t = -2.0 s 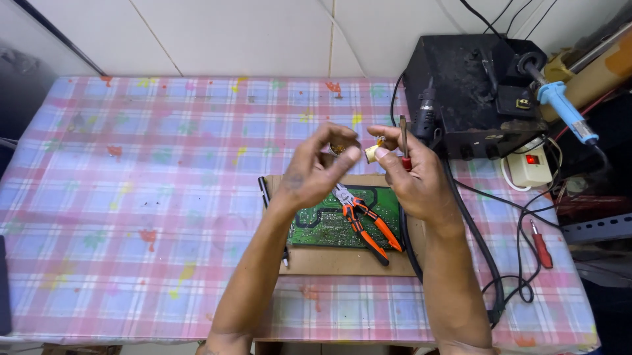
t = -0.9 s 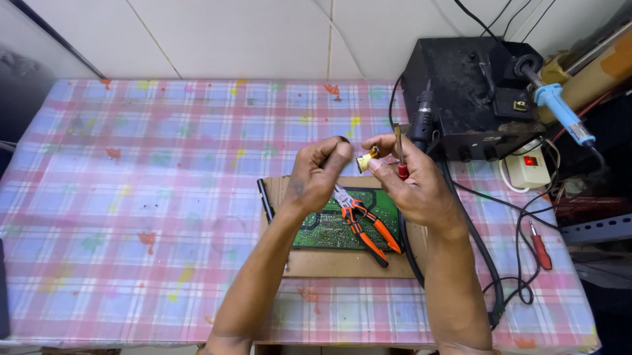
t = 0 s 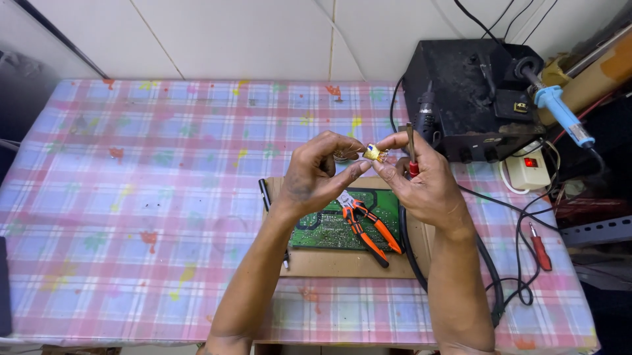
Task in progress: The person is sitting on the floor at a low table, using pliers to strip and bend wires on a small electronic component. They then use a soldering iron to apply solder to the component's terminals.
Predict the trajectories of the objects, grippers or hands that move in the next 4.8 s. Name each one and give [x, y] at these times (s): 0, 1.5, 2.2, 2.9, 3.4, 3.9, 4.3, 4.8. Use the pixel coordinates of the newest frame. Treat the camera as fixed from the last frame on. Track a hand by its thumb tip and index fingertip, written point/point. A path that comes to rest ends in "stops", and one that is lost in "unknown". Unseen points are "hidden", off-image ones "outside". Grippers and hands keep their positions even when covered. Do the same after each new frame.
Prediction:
small yellow transformer coil: [373, 153] [376, 151] [369, 155] [365, 157] [360, 156] [365, 155] [368, 155] [362, 152]
left hand: [366, 161]/[363, 146] [357, 152]/[362, 146] [358, 158]/[361, 148] [359, 157]/[357, 152] [351, 153]/[352, 152] [355, 159]/[358, 146] [362, 159]/[363, 145] [357, 152]/[358, 142]
right hand: [376, 163]/[378, 143] [377, 160]/[378, 144] [369, 162]/[369, 154] [365, 163]/[365, 164] [362, 161]/[360, 167] [366, 164]/[370, 150] [360, 163]/[363, 144] [365, 167]/[368, 145]

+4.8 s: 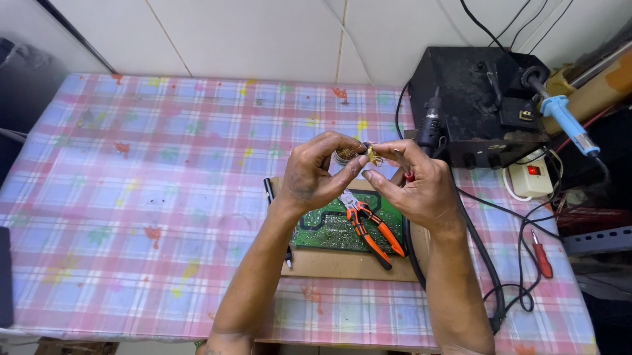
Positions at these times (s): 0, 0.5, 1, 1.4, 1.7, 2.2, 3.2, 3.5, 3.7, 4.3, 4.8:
small yellow transformer coil: [370, 154] [377, 157] [378, 164] [377, 163] [370, 160] [367, 158] [368, 157] [367, 156] [366, 155] [369, 156] [368, 142]
left hand: [366, 154]/[367, 145] [374, 163]/[373, 157] [374, 168]/[375, 163] [375, 172]/[372, 153] [375, 168]/[371, 149] [377, 167]/[374, 145] [369, 169]/[368, 142] [368, 167]/[364, 141] [369, 166]/[364, 141] [374, 171]/[368, 146] [357, 149]/[363, 138]
right hand: [373, 169]/[377, 148] [384, 156]/[378, 150] [388, 159]/[384, 160] [387, 160]/[383, 161] [385, 162]/[383, 156] [379, 157]/[374, 158] [376, 165]/[381, 142] [376, 161]/[376, 145] [371, 159]/[372, 154] [382, 155]/[383, 158] [381, 157]/[382, 158]

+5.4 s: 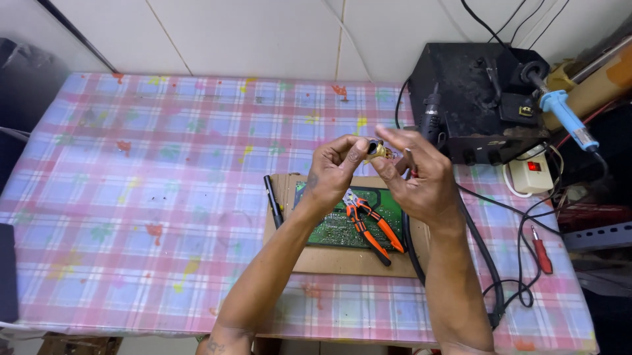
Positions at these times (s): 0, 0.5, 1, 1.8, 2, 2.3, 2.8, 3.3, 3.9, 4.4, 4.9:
small yellow transformer coil: [376, 150] [381, 151] [361, 151] [378, 149] [374, 149] [372, 149] [367, 164] [379, 152] [367, 150] [353, 175] [380, 165]
screwdriver with red and clear handle: [414, 172] [420, 173] [388, 178] [402, 176] [403, 169] [398, 175] [399, 180] [393, 174] [393, 172] [383, 183] [402, 175]
strip of yellow tape: hidden hidden hidden hidden hidden hidden [360, 146] [360, 147] [353, 143] [347, 139] [338, 134]
left hand: [363, 142]/[375, 141] [368, 162]/[372, 154] [346, 140]/[349, 133] [351, 157]/[356, 144] [353, 153]/[357, 150] [351, 146]/[356, 145] [350, 143]/[355, 142] [345, 141]/[349, 142] [346, 150]/[352, 147] [332, 130]/[336, 131] [327, 131]/[330, 133]
right hand: [377, 158]/[383, 128] [378, 158]/[381, 136] [362, 155]/[365, 138] [390, 145]/[374, 133] [373, 159]/[371, 136] [363, 155]/[372, 136] [368, 170]/[368, 155] [388, 149]/[375, 142] [364, 155]/[370, 144] [354, 173]/[347, 162] [385, 158]/[371, 151]

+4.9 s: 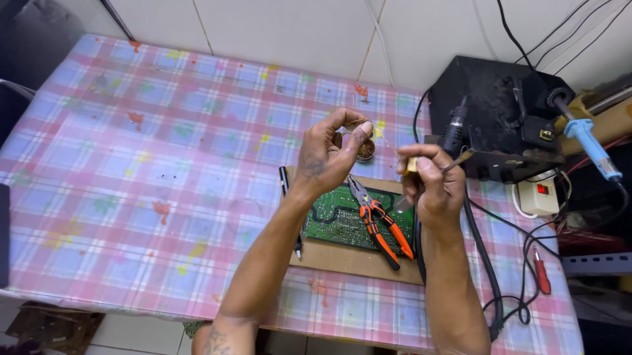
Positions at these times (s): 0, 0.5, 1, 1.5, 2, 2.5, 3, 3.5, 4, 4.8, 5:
small yellow transformer coil: [413, 166] [393, 183] [415, 157] [419, 162] [423, 168] [420, 160] [427, 163] [426, 164] [402, 171] [414, 175] [426, 171]
screwdriver with red and clear handle: [434, 177] [418, 176] [425, 169] [419, 180] [432, 177] [429, 166] [434, 174] [434, 175] [412, 179] [422, 185] [432, 181]
strip of yellow tape: [375, 129] [360, 119] [377, 123] [381, 128] [389, 203] [441, 249] [507, 307] stops
thin copper wire: hidden hidden hidden hidden [375, 153] [379, 144] [372, 146] [365, 148] [392, 157] [394, 159] [385, 157]
left hand: [368, 125]/[370, 127] [352, 110]/[357, 112] [363, 120]/[365, 116] [374, 129]/[376, 125] [380, 204]/[383, 198] [481, 246]/[496, 224] [401, 165]/[404, 195] [342, 128]/[333, 122] [378, 141]/[399, 121] [380, 156]/[373, 127] [368, 137]/[352, 97]
right hand: [420, 159]/[404, 150] [395, 184]/[378, 156] [403, 158]/[397, 149] [388, 161]/[385, 168] [396, 157]/[399, 157] [394, 154]/[396, 147] [401, 154]/[404, 154] [400, 155]/[400, 159] [382, 154]/[383, 154] [391, 155]/[395, 160] [397, 152]/[402, 157]

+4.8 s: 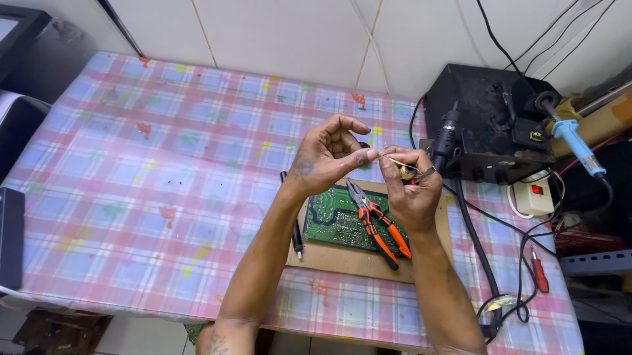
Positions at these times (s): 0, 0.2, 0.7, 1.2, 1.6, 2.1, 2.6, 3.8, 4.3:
small yellow transformer coil: [406, 173] [417, 168] [392, 170] [411, 170] [417, 168] [387, 175] [400, 171] [395, 160] [404, 162]
screwdriver with red and clear handle: [414, 181] [423, 178] [400, 179] [418, 176] [425, 176] [397, 180] [410, 178] [417, 178] [420, 173]
thin copper wire: [387, 158] [378, 156] [379, 154] [372, 156] [376, 158] [362, 166] [364, 164] [366, 158] [347, 153]
left hand: [373, 155]/[366, 129] [361, 138]/[345, 101] [360, 124]/[386, 127] [330, 121]/[348, 112] [349, 119]/[332, 141] [343, 123]/[379, 139] [327, 121]/[327, 116] [346, 126]/[348, 139] [311, 119]/[309, 132]
right hand: [384, 154]/[388, 159] [390, 152]/[394, 156] [370, 160]/[369, 160] [391, 151]/[391, 157] [395, 152]/[396, 155] [364, 162]/[366, 159] [377, 158]/[380, 159] [384, 163]/[388, 148] [381, 164]/[384, 158]

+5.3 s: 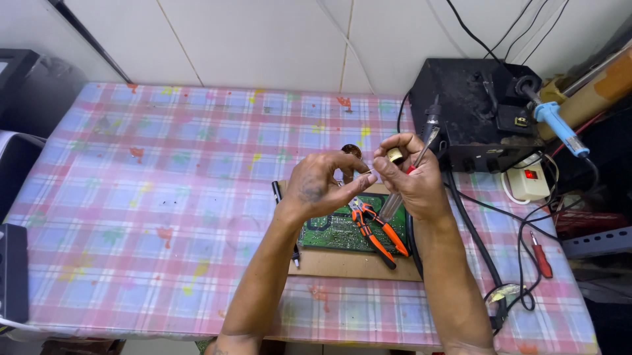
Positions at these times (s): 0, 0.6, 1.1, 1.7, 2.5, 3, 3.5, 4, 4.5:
small yellow transformer coil: [395, 155] [393, 159] [373, 165] [374, 172] [389, 160] [373, 159] [390, 149] [397, 146] [452, 141]
screwdriver with red and clear handle: [410, 171] [406, 173] [389, 188] [391, 192] [405, 187] [402, 184] [409, 180] [419, 178] [455, 173]
thin copper wire: [365, 173] [355, 153] [329, 159] [347, 166] [318, 153] [330, 167] [366, 161] [334, 148] [394, 144]
left hand: [373, 172]/[369, 169] [344, 150]/[328, 161] [317, 130]/[308, 143] [338, 142]/[316, 158] [244, 114]/[241, 146] [295, 132]/[289, 138] [355, 172]/[345, 182] [296, 122]/[296, 140] [309, 145]/[295, 143]
right hand: [378, 156]/[384, 144] [376, 158]/[376, 144] [383, 150]/[362, 149] [375, 171]/[358, 162] [391, 156]/[386, 148] [367, 165]/[370, 148] [381, 157]/[393, 143] [397, 149]/[402, 140] [462, 136]/[461, 131]

